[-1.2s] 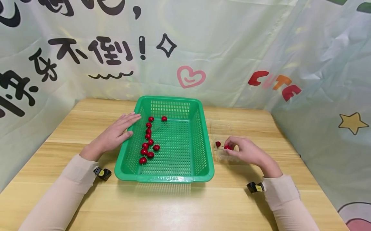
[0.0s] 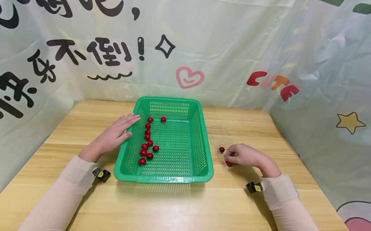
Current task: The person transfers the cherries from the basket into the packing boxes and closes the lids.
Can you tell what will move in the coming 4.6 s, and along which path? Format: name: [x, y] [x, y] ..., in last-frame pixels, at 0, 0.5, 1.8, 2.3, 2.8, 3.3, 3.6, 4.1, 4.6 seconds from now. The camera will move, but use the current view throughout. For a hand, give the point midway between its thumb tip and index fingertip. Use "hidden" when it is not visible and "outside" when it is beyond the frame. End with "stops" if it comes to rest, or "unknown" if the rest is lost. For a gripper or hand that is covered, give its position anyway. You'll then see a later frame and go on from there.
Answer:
red cherry: [229, 163] [229, 160] [224, 151] stops
right hand: [230, 160] [231, 157] [205, 132] [187, 124] [171, 119] [158, 120] [152, 125] [149, 135] [151, 147]

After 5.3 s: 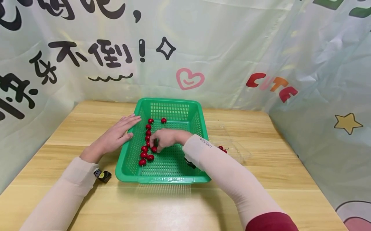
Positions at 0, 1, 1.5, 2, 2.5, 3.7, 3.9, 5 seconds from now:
red cherry: [154, 150] [150, 142] [150, 134] [150, 128] [161, 121] [203, 118] [211, 122] [230, 141]
right hand: [157, 151] [153, 145] [151, 136] [151, 131] [162, 123] [206, 121] [214, 125] [232, 143]

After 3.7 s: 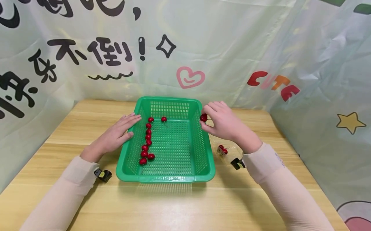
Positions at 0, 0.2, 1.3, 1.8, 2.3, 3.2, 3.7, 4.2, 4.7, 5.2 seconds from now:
red cherry: [203, 117] [212, 121] [230, 140] [231, 149] [227, 154] [227, 156] stops
right hand: [206, 120] [214, 125] [233, 142] [234, 151] [230, 157] [230, 154] [230, 148] [227, 141] [214, 132] [195, 123]

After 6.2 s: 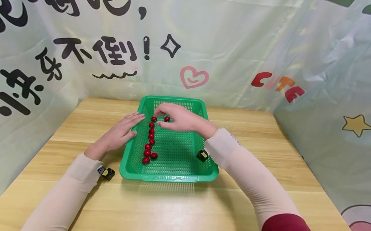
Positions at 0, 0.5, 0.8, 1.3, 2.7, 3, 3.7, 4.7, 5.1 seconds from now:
red cherry: [152, 141] [152, 141] [152, 141] hidden [153, 137] [154, 135] [156, 129] [173, 118] [186, 117]
right hand: [159, 120] [152, 128] [150, 134] [150, 141] [153, 141] [154, 139] [157, 132] [174, 120] [187, 119]

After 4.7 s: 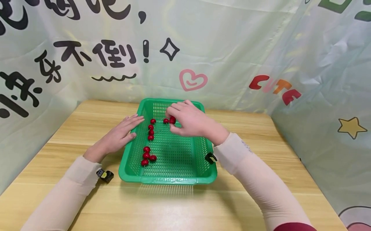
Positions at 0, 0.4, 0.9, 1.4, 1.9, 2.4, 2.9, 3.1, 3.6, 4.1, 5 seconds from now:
red cherry: [172, 120] [185, 119] [202, 124] [220, 131] [229, 145] [234, 153] [237, 158] [237, 160] [234, 165] stops
right hand: [174, 122] [187, 121] [204, 126] [221, 132] [231, 143] [235, 155] [236, 160] [236, 161] [236, 162] [235, 156] [220, 140]

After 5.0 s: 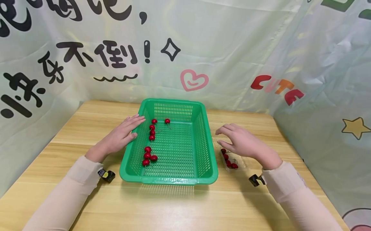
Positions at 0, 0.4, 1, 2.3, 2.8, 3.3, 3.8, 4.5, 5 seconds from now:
red cherry: [154, 158] [154, 158] [154, 158] [154, 158] [154, 158] [154, 158] [153, 158] [152, 152] [154, 144]
right hand: [220, 140] [210, 133] [186, 124] [151, 131] [147, 142] [149, 151] [153, 158] [155, 156] [154, 148]

